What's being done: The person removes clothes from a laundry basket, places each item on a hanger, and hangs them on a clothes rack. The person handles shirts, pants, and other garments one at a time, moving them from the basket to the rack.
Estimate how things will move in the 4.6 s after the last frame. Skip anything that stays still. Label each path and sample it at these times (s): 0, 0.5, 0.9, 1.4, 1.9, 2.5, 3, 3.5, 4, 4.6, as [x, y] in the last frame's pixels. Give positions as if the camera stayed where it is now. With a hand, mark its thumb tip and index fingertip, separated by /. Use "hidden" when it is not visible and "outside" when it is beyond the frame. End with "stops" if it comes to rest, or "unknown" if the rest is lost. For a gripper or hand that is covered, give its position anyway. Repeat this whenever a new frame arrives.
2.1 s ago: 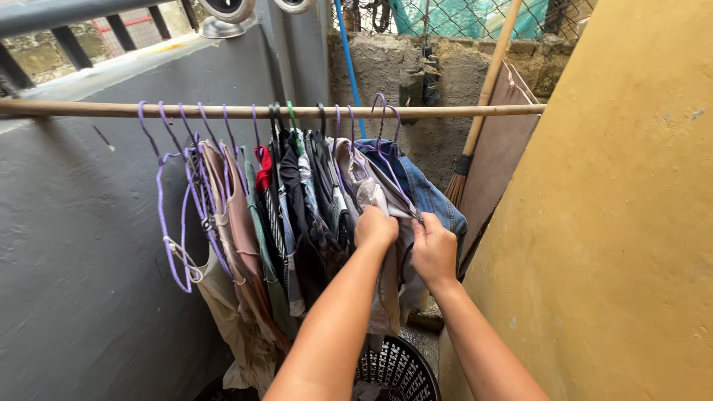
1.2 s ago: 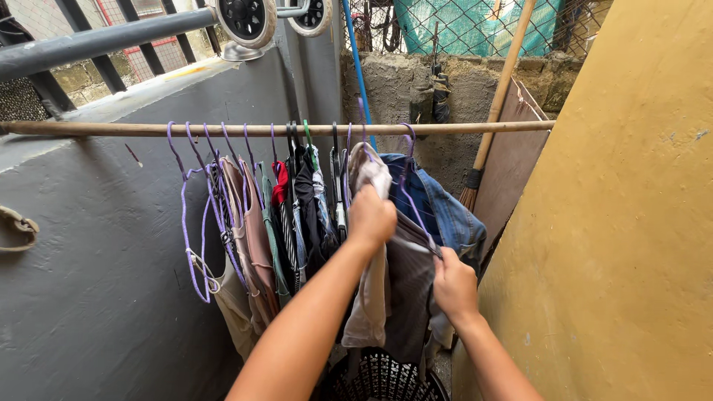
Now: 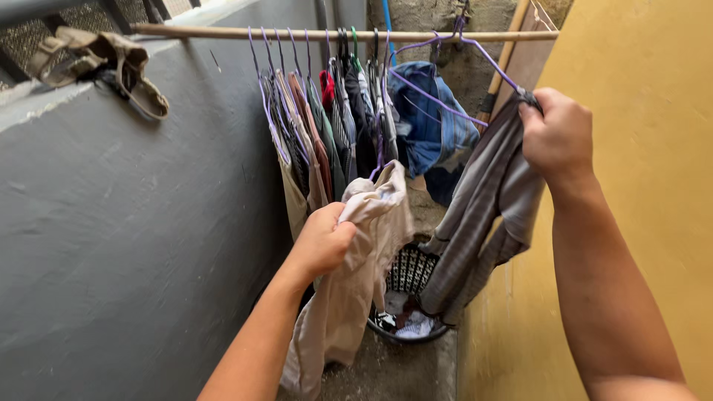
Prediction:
gray striped long-sleeve shirt on purple hanger: [485, 212] [456, 231] [375, 226] [273, 234] [298, 195] [283, 219] [233, 278] [208, 317] [183, 340] outside
beige shorts on purple hanger: [351, 273] [309, 319] [264, 346] [255, 357] [229, 363] [97, 372] outside outside outside outside
left hand: [349, 226]/[355, 222] [283, 253]/[295, 234] [266, 251]/[266, 272] [252, 266]/[259, 286] [205, 274]/[210, 290] [68, 264]/[74, 288] [51, 293]/[29, 327] outside outside outside
right hand: [524, 105]/[528, 106] [481, 116]/[471, 112] [381, 96]/[368, 99] [223, 70]/[207, 69] [307, 27]/[293, 28] [334, 84]/[320, 82] [269, 133]/[259, 132] [252, 165]/[242, 165] [196, 182]/[183, 183] [85, 202]/[32, 220]

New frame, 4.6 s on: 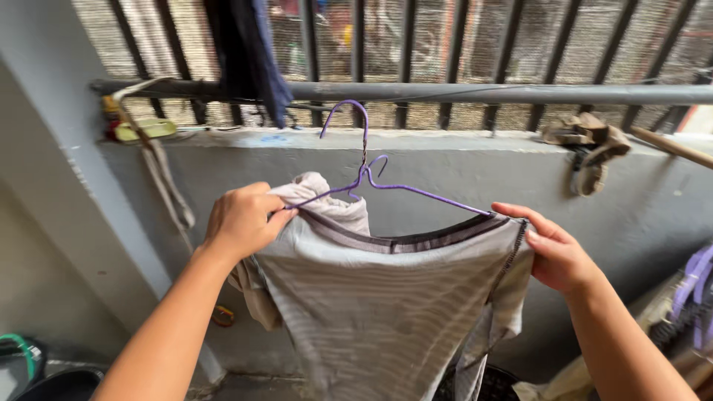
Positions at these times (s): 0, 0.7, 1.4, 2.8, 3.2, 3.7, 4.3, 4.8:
gray striped long-sleeve shirt on purple hanger: [384, 312] [315, 307] [205, 61] outside outside outside outside outside
beige shorts on purple hanger: [284, 239] [140, 298] [68, 194] outside outside outside outside [132, 71]
left hand: [293, 213]/[282, 212] [131, 192]/[118, 213] outside outside outside outside outside outside
right hand: [535, 225]/[493, 206] [408, 214]/[405, 202] outside outside outside outside outside outside

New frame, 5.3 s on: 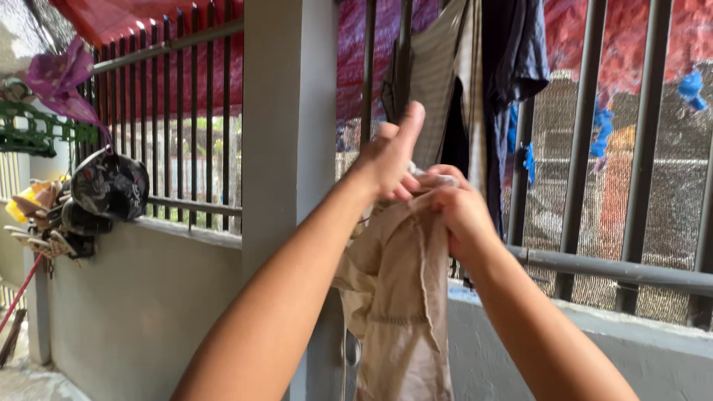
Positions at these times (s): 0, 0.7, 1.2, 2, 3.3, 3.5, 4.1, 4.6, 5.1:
beige shorts on purple hanger: [401, 290] [389, 112] [380, 87] [395, 87] outside stops
left hand: [410, 101]/[404, 141] [323, 101]/[312, 118] [331, 73]/[318, 84] [337, 76]/[322, 83] [455, 221]/[459, 231] [498, 284]/[499, 296] unknown
right hand: [435, 200]/[427, 172] [427, 50]/[428, 23] [413, 14]/outside outside [472, 213]/[465, 210] [596, 299]/[588, 294] unknown

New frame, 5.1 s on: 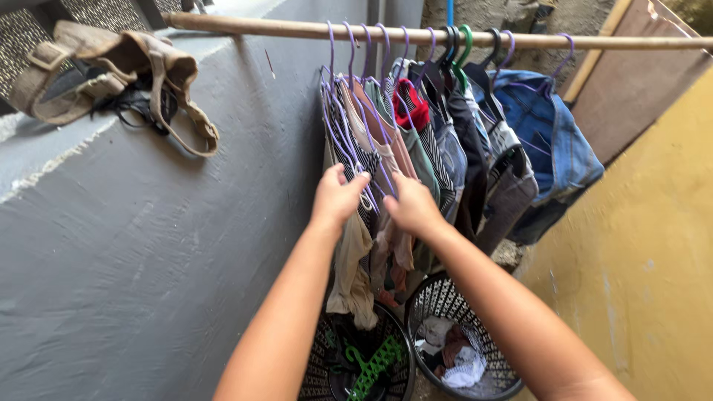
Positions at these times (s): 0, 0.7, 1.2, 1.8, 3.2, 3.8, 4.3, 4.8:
black-and-white striped tank dress on purple hanger: [363, 178] [368, 217] [374, 218] [227, 265] hidden hidden hidden hidden
cream camisole on purple hanger: [351, 262] [356, 274] [316, 298] outside hidden hidden hidden hidden
left hand: [366, 177]/[339, 167] [336, 169]/[339, 161] [214, 235]/[216, 220] unknown
right hand: [386, 196]/[393, 171] [401, 160]/[398, 170] [506, 68]/[478, 72] outside unknown

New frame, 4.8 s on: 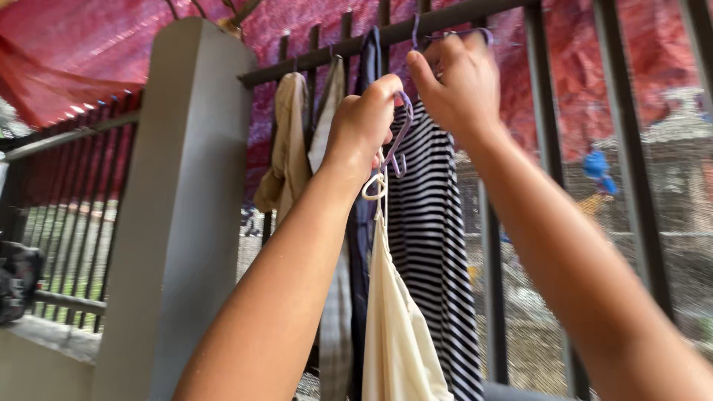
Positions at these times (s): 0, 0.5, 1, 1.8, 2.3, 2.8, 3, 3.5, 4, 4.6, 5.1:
black-and-white striped tank dress on purple hanger: [429, 239] [402, 236] [402, 236] [402, 236] [402, 236] [412, 218] [423, 213] [426, 229] [428, 369] stops
cream camisole on purple hanger: [399, 334] outside hidden outside [328, 283] [506, 203] [488, 195] [491, 223] [394, 302] stops
left hand: [395, 85]/[398, 114] [422, 146]/[421, 187] [453, 168]/[433, 197] [480, 197]/[465, 183] [460, 160]/[451, 134] [428, 146]/[408, 126] [430, 147]/[415, 122] [434, 155]/[420, 126] [481, 214]/[475, 210] outside unknown
right hand: [416, 55]/[446, 46] [405, 197]/[407, 138] outside unknown

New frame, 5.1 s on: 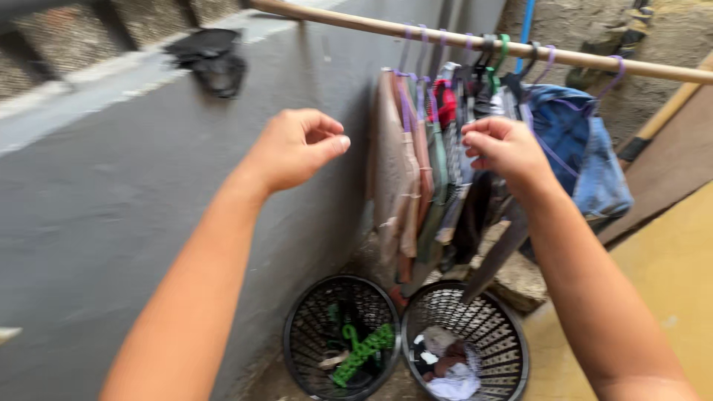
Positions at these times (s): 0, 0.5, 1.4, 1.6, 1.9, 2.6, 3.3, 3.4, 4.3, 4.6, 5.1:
dusty pink garment on purple hanger: [419, 184] [419, 184] [416, 200] [417, 192] [417, 200] [358, 329] hidden hidden hidden hidden hidden
dark green T-shirt on purple hanger: [438, 184] [438, 184] [443, 183] [456, 186] [485, 196] [471, 305] outside outside hidden hidden hidden
left hand: [344, 142]/[340, 131] [420, 149]/[409, 144] [420, 155]/[418, 153] [417, 153]/[416, 151] [405, 166]/[410, 163] [301, 305]/[317, 291] unknown
right hand: [467, 134]/[461, 130] [443, 174]/[449, 153] [453, 173]/[453, 157] [475, 161]/[476, 150] [507, 158]/[507, 142] [452, 251]/[468, 223] outside unknown

